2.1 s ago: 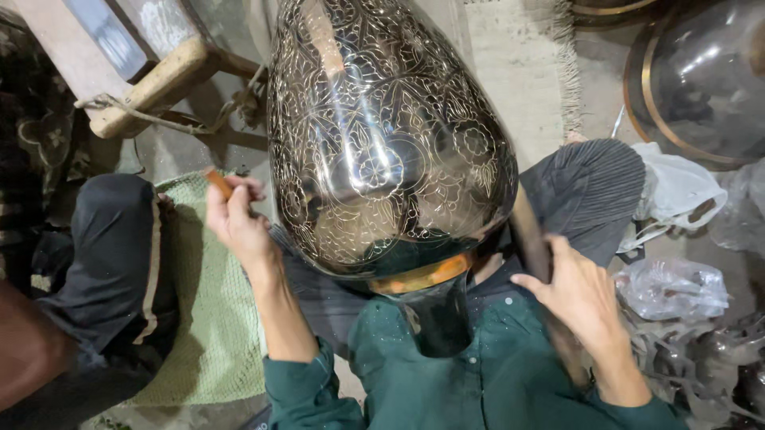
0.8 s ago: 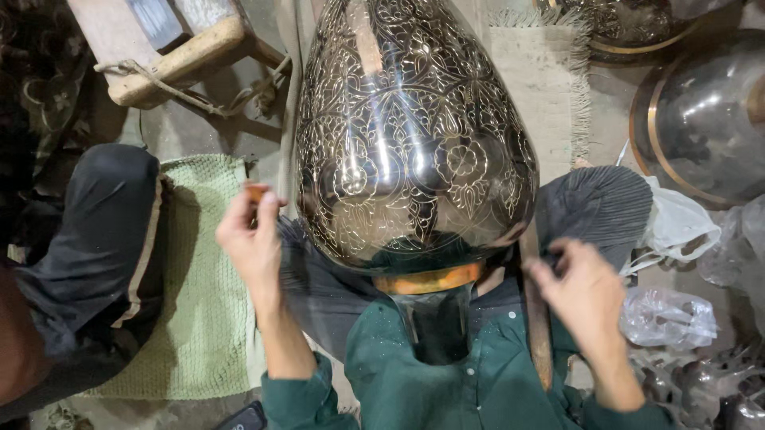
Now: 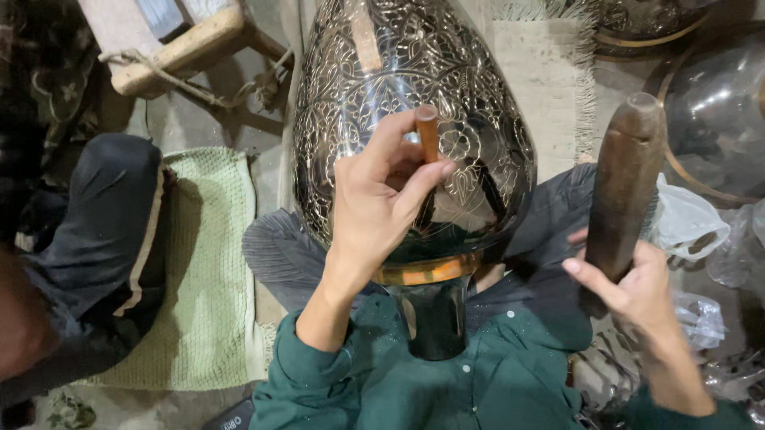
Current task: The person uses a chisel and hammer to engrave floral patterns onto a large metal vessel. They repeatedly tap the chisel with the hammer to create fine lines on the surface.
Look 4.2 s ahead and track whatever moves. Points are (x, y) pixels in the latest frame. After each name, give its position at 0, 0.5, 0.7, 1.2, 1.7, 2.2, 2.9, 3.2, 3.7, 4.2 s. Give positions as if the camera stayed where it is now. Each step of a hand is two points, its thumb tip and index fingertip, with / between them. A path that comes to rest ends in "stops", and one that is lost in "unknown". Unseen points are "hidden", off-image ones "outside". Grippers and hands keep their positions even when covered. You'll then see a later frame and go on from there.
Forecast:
orange-handled chisel: (429, 139) (433, 131) (442, 134) (458, 136) (496, 154) (511, 196) (514, 189) (510, 174) (471, 146) (423, 144)
wooden hammering stick: (622, 197) (608, 92) (590, 82) (644, 88) (660, 163) (645, 250) (625, 235) (643, 221) (654, 92) (587, 101)
left hand: (444, 163)/(427, 113) (448, 158)/(429, 102) (449, 161)/(439, 105) (466, 165)/(460, 105) (485, 186)/(506, 130) (492, 219)/(534, 184) (494, 212)/(538, 178) (497, 195)/(531, 159) (474, 175)/(478, 118) (450, 163)/(425, 114)
right hand: (567, 262)/(577, 245) (653, 164)/(659, 128) (662, 125)/(670, 87) (683, 148)/(688, 119) (651, 222)/(690, 204) (604, 260)/(641, 251) (605, 257)/(636, 254) (621, 243)/(656, 229) (658, 160)/(674, 124) (664, 140)/(664, 96)

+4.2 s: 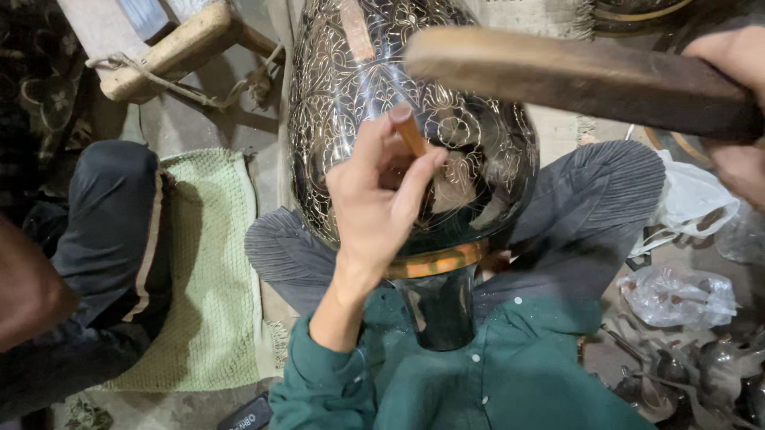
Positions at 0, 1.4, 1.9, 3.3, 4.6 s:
orange-handled chisel: (411, 135) (496, 153) (503, 180) (467, 145) (515, 171)
wooden hammering stick: (586, 81) (588, 185) (597, 213) (641, 156) (630, 206)
left hand: (441, 153)/(411, 103) (486, 179)/(512, 118) (488, 207)/(533, 166) (471, 173)/(481, 121) (499, 201)/(533, 157)
right hand: (669, 119)/(667, 72) (610, 237)/(640, 201) (604, 246)/(632, 236) (659, 206)/(682, 169) (652, 259)/(677, 236)

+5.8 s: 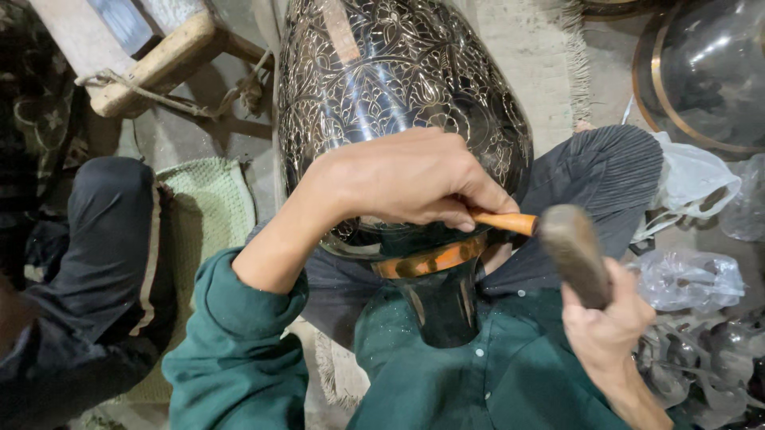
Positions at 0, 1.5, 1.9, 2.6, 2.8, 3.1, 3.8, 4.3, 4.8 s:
orange-handled chisel: (502, 221) (490, 177) (449, 161) (450, 172) (452, 173) (458, 178) (452, 186) (425, 141) (439, 153)
wooden hammering stick: (578, 257) (683, 194) (669, 104) (653, 140) (655, 120) (714, 144) (584, 191) (571, 165) (599, 117)
left hand: (476, 232)/(525, 215) (479, 204)/(508, 167) (445, 185)/(454, 140) (448, 195)/(456, 150) (448, 198)/(460, 155) (453, 204)/(465, 164) (445, 207)/(459, 168) (430, 164)/(422, 114) (436, 175)/(442, 128)
right hand: (572, 271)/(587, 280) (622, 251)/(662, 214) (677, 204)/(679, 162) (658, 192)/(665, 175) (661, 205)/(661, 174) (673, 201)/(683, 193) (644, 244)/(648, 202) (635, 214)/(625, 159) (677, 174)/(669, 127)

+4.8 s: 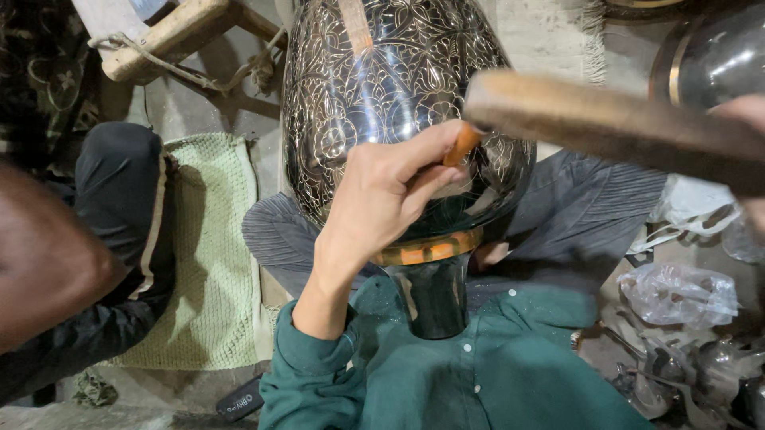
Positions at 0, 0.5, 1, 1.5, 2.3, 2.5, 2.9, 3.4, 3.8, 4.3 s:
orange-handled chisel: (461, 146) (445, 148) hidden hidden (402, 158) (404, 162) (423, 149) (472, 145) (438, 150) (427, 145)
wooden hammering stick: (616, 125) (605, 116) (527, 162) (502, 161) (568, 111) (558, 106) (570, 63) (585, 143) (609, 75) (607, 127)
left hand: (455, 168)/(467, 121) (444, 171)/(443, 128) (409, 192)/(394, 187) (416, 197)/(403, 202) (429, 162)/(406, 145) (429, 167)/(410, 147) (440, 164)/(425, 127) (472, 174)/(472, 134) (445, 168)/(447, 128) (446, 165)/(435, 115)
right hand: (690, 189)/(686, 140) (696, 168)/(690, 112) (668, 150)/(640, 87) (655, 137)/(600, 76) (674, 137)/(639, 70) (656, 132)/(635, 48) (683, 152)/(673, 85) (662, 206)/(658, 147) (660, 164)/(670, 96) (668, 184)/(680, 130)

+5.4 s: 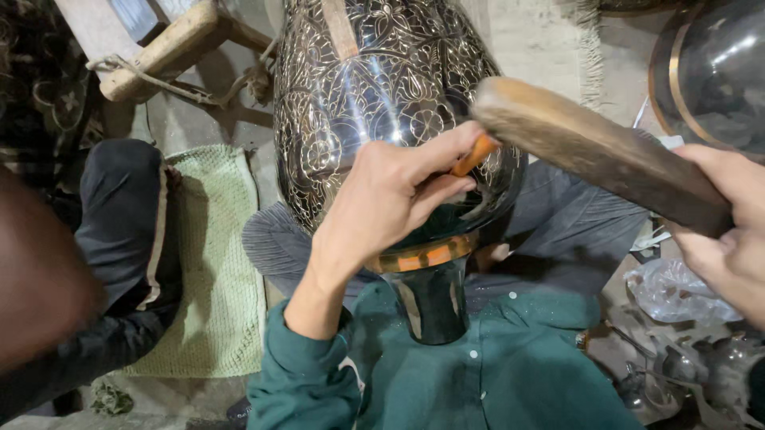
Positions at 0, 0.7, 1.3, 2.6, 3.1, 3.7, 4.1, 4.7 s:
orange-handled chisel: (473, 155) (478, 149) (492, 165) (396, 180) (400, 178) (436, 152) (450, 163) hidden
wooden hammering stick: (604, 155) (588, 206) (624, 170) (544, 113) (546, 144) (591, 147) (642, 126) (532, 147)
left hand: (469, 183)/(484, 123) (477, 187)/(502, 135) (474, 191)/(503, 144) (416, 178)/(391, 160) (415, 181)/(393, 176) (438, 182)/(443, 132) (446, 192)/(453, 134) (408, 196)/(389, 184)
right hand: (659, 217)/(667, 157) (589, 259)/(614, 220) (623, 221)/(672, 168) (658, 120)/(620, 81) (650, 146)/(610, 96) (684, 194)/(645, 132) (661, 171)/(645, 105) (633, 147)/(613, 88)

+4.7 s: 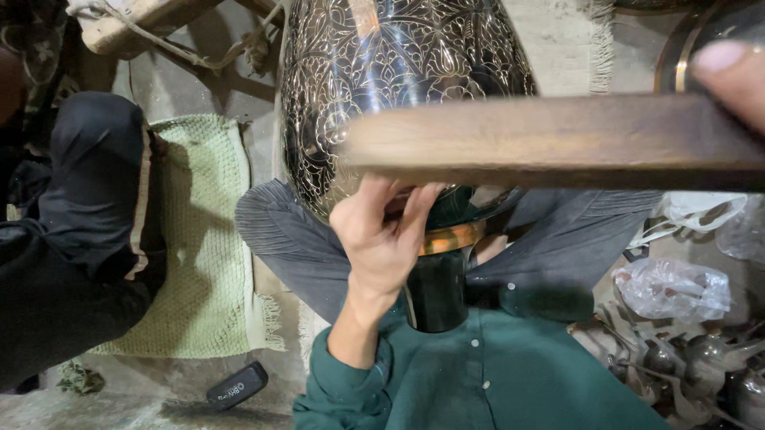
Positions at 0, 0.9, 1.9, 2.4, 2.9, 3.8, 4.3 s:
orange-handled chisel: hidden hidden (511, 167) (504, 151) (476, 126) (475, 148) (501, 168)
wooden hammering stick: (556, 141) (539, 168) (684, 186) (627, 216) (741, 166) (605, 167) (660, 196)
left hand: (432, 180)/(414, 166) (412, 196)/(388, 186) (492, 194)/(535, 145) (493, 181)/(526, 134) (471, 159)/(487, 105) (471, 180)/(492, 128) (482, 192)/(518, 148)
right hand: (660, 149)/(650, 85) (655, 133)/(660, 75) (673, 244)/(706, 210) (649, 257)/(683, 211) (660, 239)/(681, 171) (647, 223)/(663, 171) (667, 250)/(690, 215)

